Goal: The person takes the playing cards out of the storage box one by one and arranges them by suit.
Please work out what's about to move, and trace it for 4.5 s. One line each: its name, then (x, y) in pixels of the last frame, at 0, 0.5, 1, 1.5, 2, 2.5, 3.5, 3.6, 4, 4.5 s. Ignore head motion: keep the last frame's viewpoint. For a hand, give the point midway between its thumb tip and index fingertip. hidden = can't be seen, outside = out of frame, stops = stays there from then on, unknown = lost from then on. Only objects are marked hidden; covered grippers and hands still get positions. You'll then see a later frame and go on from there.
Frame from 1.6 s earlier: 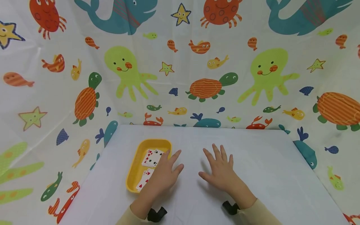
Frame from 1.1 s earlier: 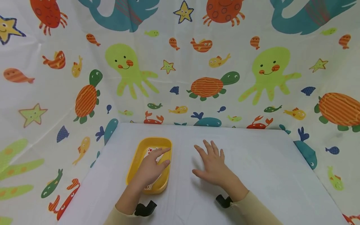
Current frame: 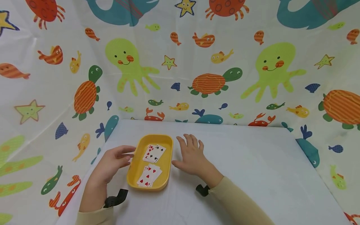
four of spades card: (157, 153) (157, 153) (157, 153) (157, 153) (157, 153) hidden hidden hidden (150, 152) (149, 154)
right hand: (171, 150) (161, 152) (153, 150) (147, 151) (144, 153) stops

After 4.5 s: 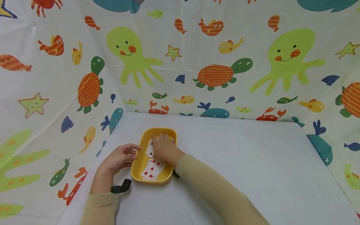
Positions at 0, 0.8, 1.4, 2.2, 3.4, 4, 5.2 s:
four of spades card: (153, 149) (151, 149) (152, 146) (163, 142) (186, 145) stops
right hand: (149, 148) (146, 149) (146, 146) (157, 141) (181, 143) (183, 145) (180, 142)

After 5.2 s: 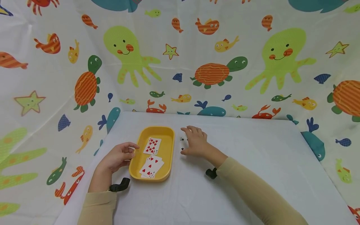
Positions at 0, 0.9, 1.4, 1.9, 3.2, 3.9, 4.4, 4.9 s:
right hand: (177, 141) (159, 140) (147, 144) (143, 146) (144, 147) (143, 145) (143, 145) (141, 142)

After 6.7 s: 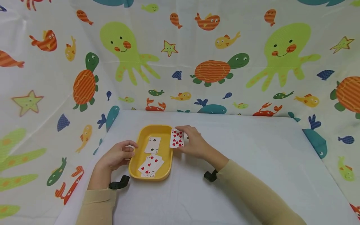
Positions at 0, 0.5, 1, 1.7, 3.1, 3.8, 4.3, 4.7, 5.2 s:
ten of hearts card: (177, 138) (189, 137) (195, 139) (199, 142) hidden (200, 143) stops
right hand: (172, 139) (184, 137) (191, 139) (194, 142) (182, 139) (165, 140) (151, 143) (146, 146) (142, 145)

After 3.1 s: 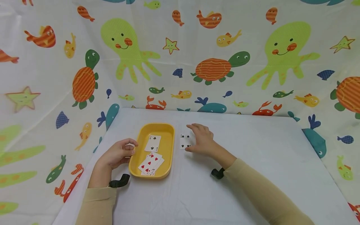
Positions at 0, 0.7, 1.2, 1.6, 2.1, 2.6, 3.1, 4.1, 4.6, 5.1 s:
right hand: (183, 137) (166, 138) (152, 141) (147, 144) (143, 143) stops

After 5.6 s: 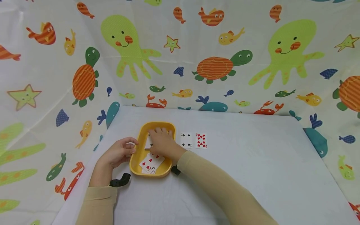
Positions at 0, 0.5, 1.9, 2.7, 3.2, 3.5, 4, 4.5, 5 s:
two of clubs card: (149, 141) (149, 142) (161, 143) (178, 142) (190, 143) (196, 144) (206, 142) (213, 141) (216, 141)
right hand: (145, 141) (143, 141) (154, 143) (172, 142) (184, 142) (191, 143) (201, 142) (208, 140) (212, 140)

